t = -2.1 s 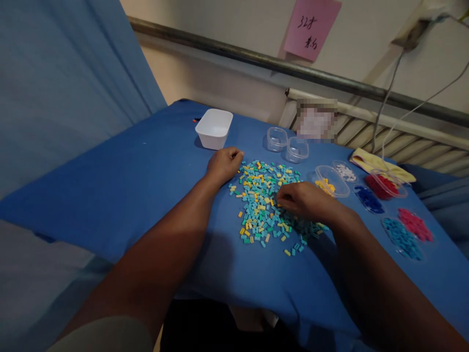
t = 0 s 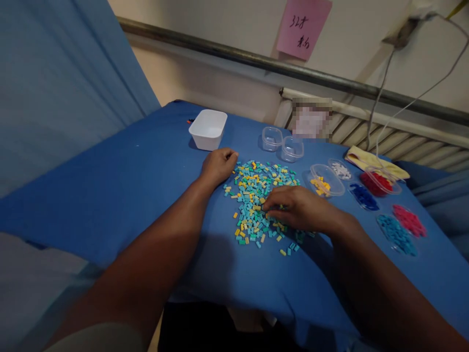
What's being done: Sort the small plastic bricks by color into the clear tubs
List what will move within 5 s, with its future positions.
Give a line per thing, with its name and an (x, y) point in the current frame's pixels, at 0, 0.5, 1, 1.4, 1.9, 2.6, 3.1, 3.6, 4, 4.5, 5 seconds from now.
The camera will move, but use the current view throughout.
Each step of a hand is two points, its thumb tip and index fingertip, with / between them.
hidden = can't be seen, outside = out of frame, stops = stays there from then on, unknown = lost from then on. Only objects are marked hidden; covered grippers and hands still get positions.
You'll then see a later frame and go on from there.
small bunch of yellow bricks: (262, 208) (265, 201) (264, 201) (267, 213) (263, 210) (255, 214) (241, 239) (239, 239) (237, 239) (280, 187) hidden
right hand: (271, 212)/(266, 213) (274, 203)/(267, 203) (273, 200)/(266, 203) (272, 218)/(264, 216) (274, 213)/(269, 219) (266, 213)/(257, 215) (246, 238)/(235, 244) unknown

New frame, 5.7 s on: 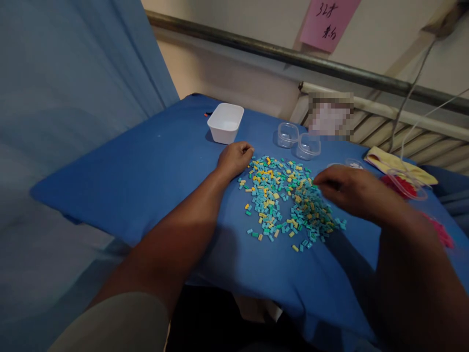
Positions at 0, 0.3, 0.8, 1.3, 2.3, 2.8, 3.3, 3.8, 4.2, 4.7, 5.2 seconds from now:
small bunch of yellow bricks: hidden hidden hidden hidden hidden (249, 188) (251, 192) (245, 205) (258, 195) (251, 199) (338, 181)
left hand: (252, 150)/(253, 152) (252, 150)/(253, 152) (251, 151)/(253, 153) (252, 151)/(253, 153) (252, 150)/(253, 151) (252, 150)/(253, 152) (252, 151)/(253, 153) (252, 151)/(253, 153) (251, 151)/(253, 153) (251, 150)/(253, 153) (250, 160)/(251, 161)
right hand: (321, 188)/(313, 189) (327, 178)/(323, 177) (275, 196)/(268, 198) (268, 196)/(264, 199) (352, 169)/(348, 169) (254, 192)/(249, 192) (256, 198)/(251, 197) (250, 207)/(242, 207) (261, 198)/(256, 198) (256, 200)/(250, 198) (342, 179)/(340, 171)

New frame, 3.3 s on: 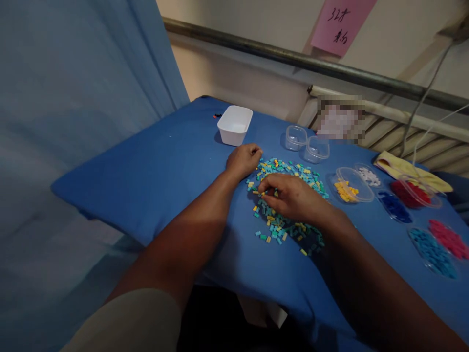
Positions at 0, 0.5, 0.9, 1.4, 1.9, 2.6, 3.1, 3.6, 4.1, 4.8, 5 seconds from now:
small bunch of yellow bricks: (260, 193) (253, 206) (268, 196) (260, 200) (348, 184) hidden hidden hidden hidden hidden hidden
small bunch of yellow bricks: hidden hidden hidden hidden hidden hidden (264, 175) (267, 170) (273, 172) (280, 174) (279, 174)
left hand: (260, 152)/(261, 155) (260, 152)/(261, 154) (260, 152)/(261, 154) (260, 152)/(261, 154) (258, 161)/(259, 162) (258, 168)/(254, 170) (260, 176)/(265, 178) (270, 168)/(272, 169) unknown
right hand: (265, 199)/(260, 198) (259, 208)/(250, 208) (270, 199)/(265, 199) (264, 201)/(258, 199) (352, 182)/(350, 174) (307, 212)/(299, 208) (300, 217)/(290, 205) (299, 217)/(289, 205) (298, 220)/(291, 209) (301, 222)/(294, 213) (302, 223)/(295, 214)

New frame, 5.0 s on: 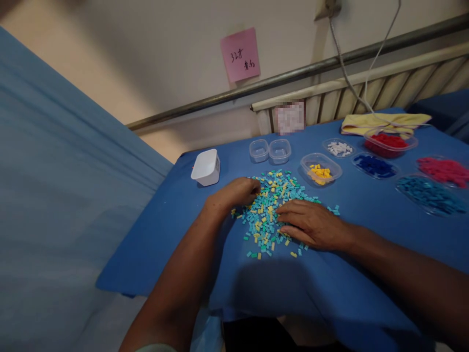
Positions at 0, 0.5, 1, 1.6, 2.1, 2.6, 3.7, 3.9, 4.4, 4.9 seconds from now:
small bunch of yellow bricks: (257, 192) (265, 182) (306, 157) hidden hidden hidden hidden hidden hidden hidden
small bunch of yellow bricks: hidden hidden hidden (240, 183) (240, 189) (243, 191) (249, 186) stops
left hand: (253, 195)/(258, 197) (268, 186)/(267, 182) (305, 160)/(308, 155) (236, 181)/(239, 179) (236, 191)/(240, 188) (239, 193)/(245, 192) (250, 183)/(251, 185) stops
right hand: (282, 232)/(277, 225) (281, 233)/(278, 227) (287, 223)/(283, 219) (286, 227)/(281, 225) stops

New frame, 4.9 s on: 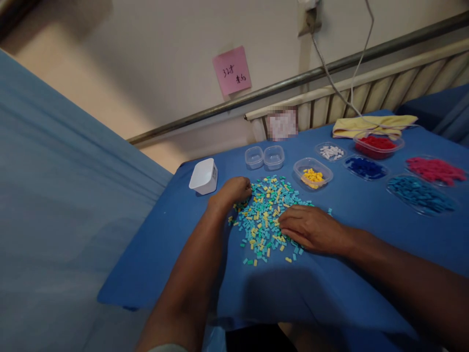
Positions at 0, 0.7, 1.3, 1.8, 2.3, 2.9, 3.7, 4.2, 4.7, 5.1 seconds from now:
small bunch of yellow bricks: (249, 194) (295, 157) hidden hidden hidden hidden hidden hidden hidden hidden
left hand: (248, 192)/(250, 192) (297, 161)/(297, 158) (236, 197)/(239, 196) (277, 176)/(278, 178) (272, 177)/(273, 172) (270, 165)/(270, 162) (239, 208)/(241, 211) (235, 217)/(239, 216) (237, 215)/(243, 216) (240, 216)/(243, 218)

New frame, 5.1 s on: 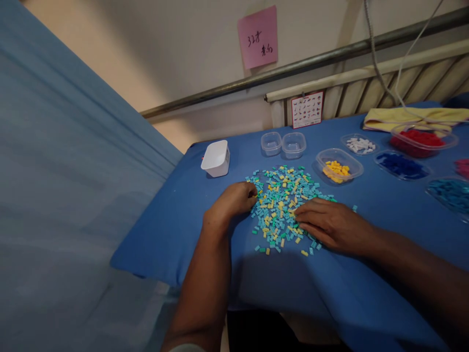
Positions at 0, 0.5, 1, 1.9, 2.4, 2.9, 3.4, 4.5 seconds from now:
small bunch of yellow bricks: (256, 197) (259, 197) (263, 203) (259, 200) (257, 192) (261, 198) (258, 192) (306, 149)
left hand: (252, 201)/(254, 204) (254, 201)/(258, 201) (259, 204)/(266, 207) (255, 204)/(258, 207) (259, 196)/(258, 195) (256, 200)/(262, 204) (258, 197)/(261, 198) (307, 153)/(307, 155)

